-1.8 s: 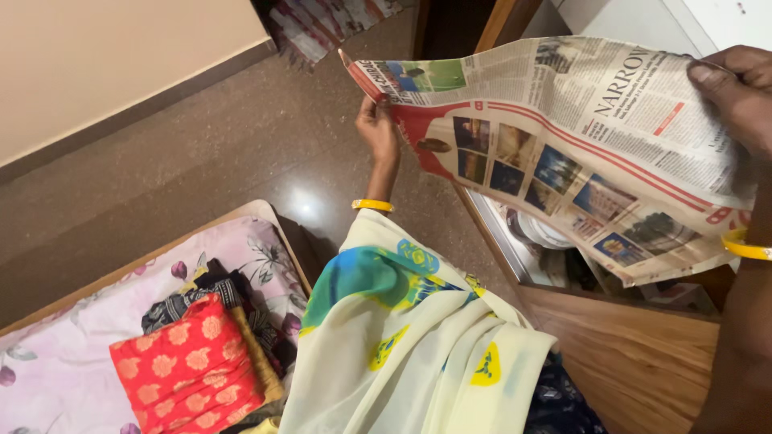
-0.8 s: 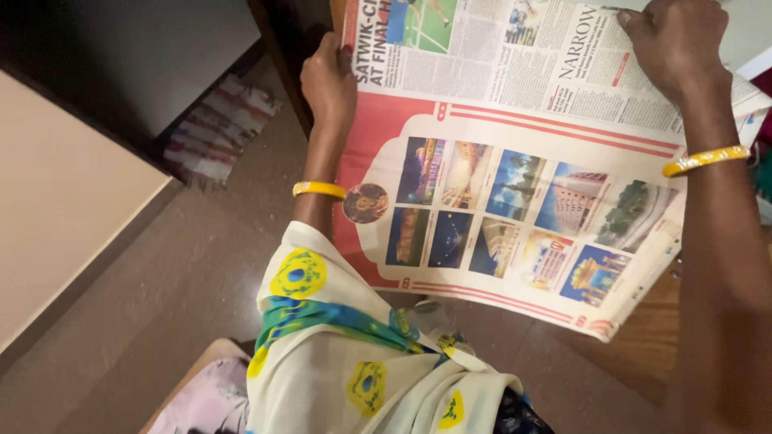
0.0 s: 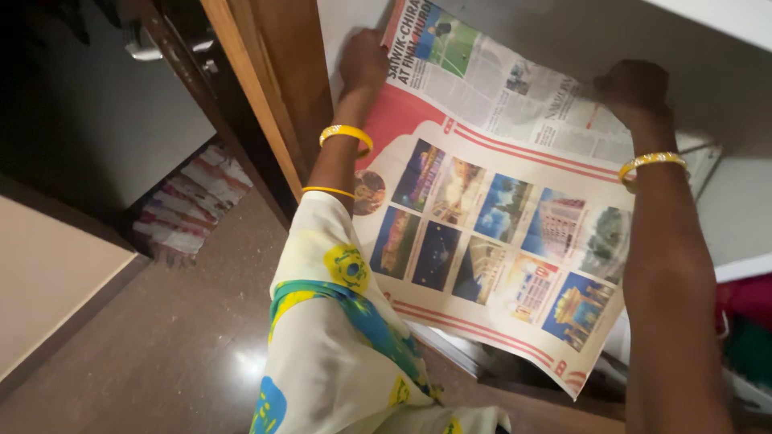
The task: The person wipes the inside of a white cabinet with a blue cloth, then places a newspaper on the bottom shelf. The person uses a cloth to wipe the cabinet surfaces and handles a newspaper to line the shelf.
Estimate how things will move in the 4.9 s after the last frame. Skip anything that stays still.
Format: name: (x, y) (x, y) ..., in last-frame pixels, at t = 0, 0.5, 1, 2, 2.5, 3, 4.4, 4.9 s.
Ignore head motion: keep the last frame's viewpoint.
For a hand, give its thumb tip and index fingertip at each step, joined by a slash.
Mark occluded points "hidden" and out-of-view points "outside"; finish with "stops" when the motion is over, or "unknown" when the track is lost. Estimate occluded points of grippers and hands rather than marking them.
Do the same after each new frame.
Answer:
newspaper sheet: (509, 187) (516, 181) (516, 173) (495, 179) (493, 172) (500, 173) (502, 157) (504, 157)
left hand: (384, 47)/(378, 42) (392, 44)/(387, 43) (385, 35)/(377, 24) (409, 63)/(409, 46) (346, 139)/(341, 136) (342, 138)/(344, 136) (356, 142)/(354, 130) (372, 186)/(355, 148)
right hand: (600, 80)/(616, 91) (604, 78)/(609, 83) (611, 80)/(619, 77) (442, 34)/(449, 34) (468, 19)/(465, 21) (420, 32)/(428, 23) (383, 86)/(400, 59) (386, 86)/(400, 59)

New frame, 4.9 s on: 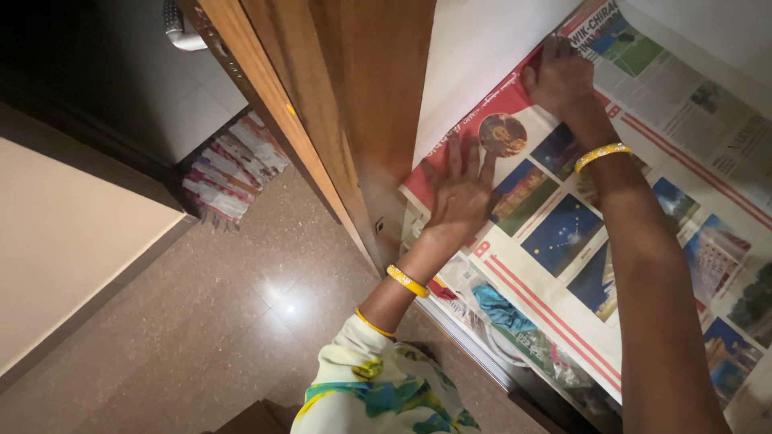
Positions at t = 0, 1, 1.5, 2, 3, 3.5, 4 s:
newspaper sheet: (669, 193) (661, 198) (658, 199) (663, 188) (665, 187) (658, 183) (651, 175)
left hand: (497, 192)/(489, 146) (425, 191)/(411, 172) (434, 169)/(429, 190) (433, 167)/(425, 162) (429, 169)/(423, 194) (426, 167)/(418, 195) (422, 172)/(422, 191)
right hand: (526, 70)/(553, 40) (539, 80)/(561, 55) (534, 76)/(557, 52) (544, 57)/(548, 37) (549, 46)/(553, 43) (550, 48)/(546, 49) (548, 43)/(552, 45)

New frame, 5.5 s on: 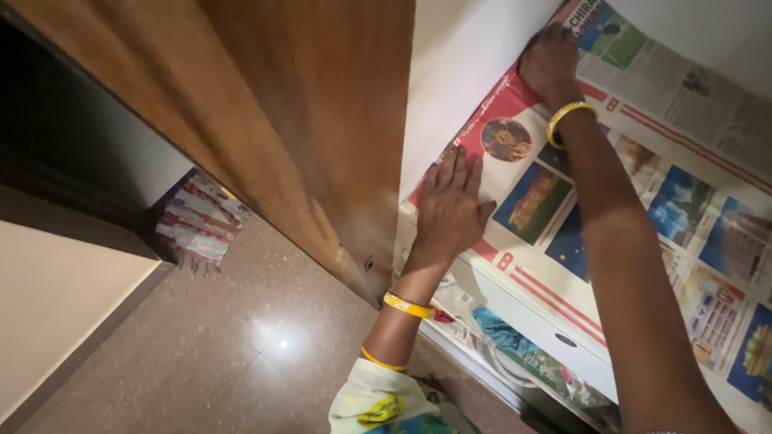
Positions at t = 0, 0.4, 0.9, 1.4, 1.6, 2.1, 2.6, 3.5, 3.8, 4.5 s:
newspaper sheet: (673, 187) (672, 181) (693, 205) (686, 232) (688, 229) (672, 223) (665, 209) (676, 214) stops
left hand: (494, 204)/(475, 154) (486, 197)/(475, 148) (458, 163)/(463, 133) (460, 133)/(458, 120) (465, 135)/(466, 121) (466, 141)/(466, 132) (465, 141)/(465, 138) (493, 202)/(493, 163) (499, 214)/(486, 167) (494, 218)/(482, 172)
right hand: (528, 50)/(541, 37) (511, 91)/(502, 71) (548, 211)/(544, 189) (538, 339)/(561, 305) (543, 338)/(564, 308) (547, 249)/(543, 234) (480, 135)/(484, 129) (491, 128)/(489, 116) (485, 165)/(484, 136) (485, 136)/(499, 104)

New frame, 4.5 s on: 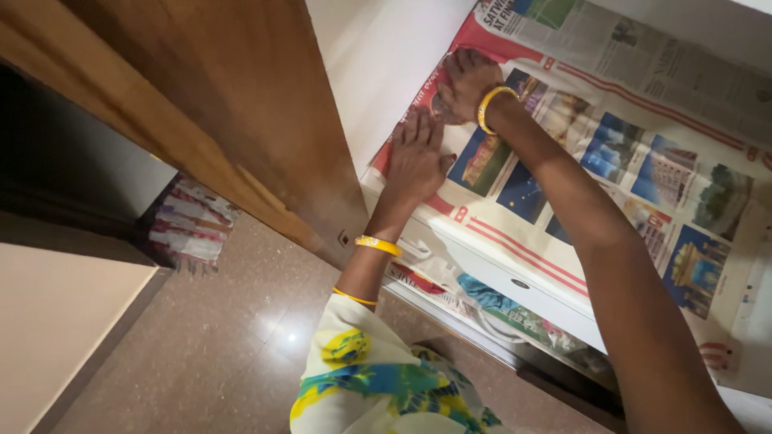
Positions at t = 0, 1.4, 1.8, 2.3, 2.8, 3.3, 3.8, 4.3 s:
newspaper sheet: (609, 130) (615, 120) (606, 110) (613, 110) (627, 106) (620, 109) (636, 112) (636, 107)
left hand: (454, 157)/(437, 115) (461, 154)/(448, 107) (458, 150)/(445, 102) (459, 147)/(443, 98) (462, 150)/(445, 96) (465, 143)/(447, 92) (465, 145)/(443, 93) (448, 121)/(441, 88)
right hand: (441, 85)/(451, 54) (473, 15)/outside (481, 3)/outside outside outside (489, 6)/(502, 7) outside (451, 95)/(449, 75)

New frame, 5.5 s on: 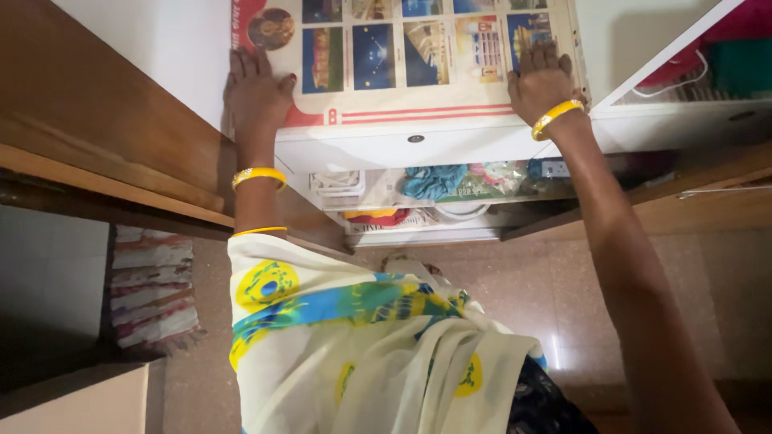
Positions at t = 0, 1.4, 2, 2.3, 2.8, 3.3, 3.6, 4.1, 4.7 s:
newspaper sheet: (416, 18) outside outside outside outside outside outside outside (408, 14)
left hand: (292, 78)/(256, 43) (364, 65)/(330, 26) (367, 68)/(329, 25) (368, 63)/(329, 22) (370, 60)/(334, 17) (366, 59)/(332, 16) (362, 64)/(326, 20) (353, 62)/(322, 26) (354, 65)/(321, 26)
right hand: (513, 76)/(528, 45) (324, 19)/outside outside outside outside (471, 48)/(483, 19) (474, 40)/(485, 11) (478, 38)/(492, 32) (420, 86)/(424, 54)

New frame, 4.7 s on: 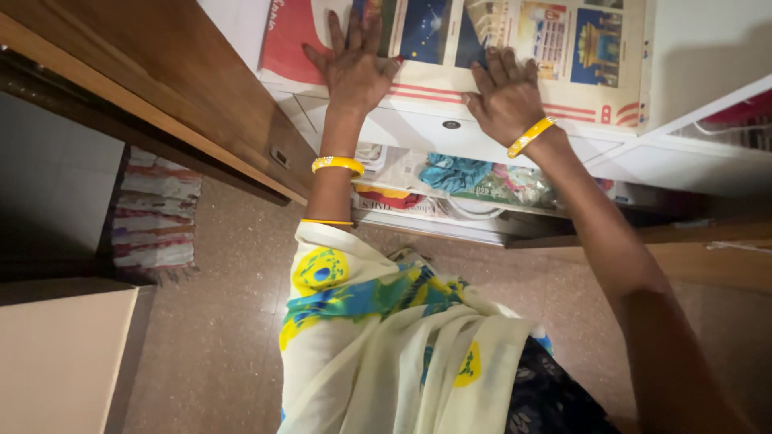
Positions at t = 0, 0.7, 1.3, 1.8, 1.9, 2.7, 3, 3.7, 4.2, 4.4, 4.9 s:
newspaper sheet: (470, 17) outside outside outside outside outside outside outside outside outside outside
left hand: (401, 63)/(373, 13) (366, 52)/(336, 10) (393, 19)/outside outside outside outside outside (441, 21)/outside (440, 21)/outside (435, 20)/outside (451, 23)/outside
right hand: (467, 97)/(479, 63) (466, 39)/(484, 2) (454, 12)/outside (453, 4)/outside (454, 6)/outside outside outside outside (464, 47)/(477, 23) (512, 77)/(524, 45) (569, 84)/(590, 56)

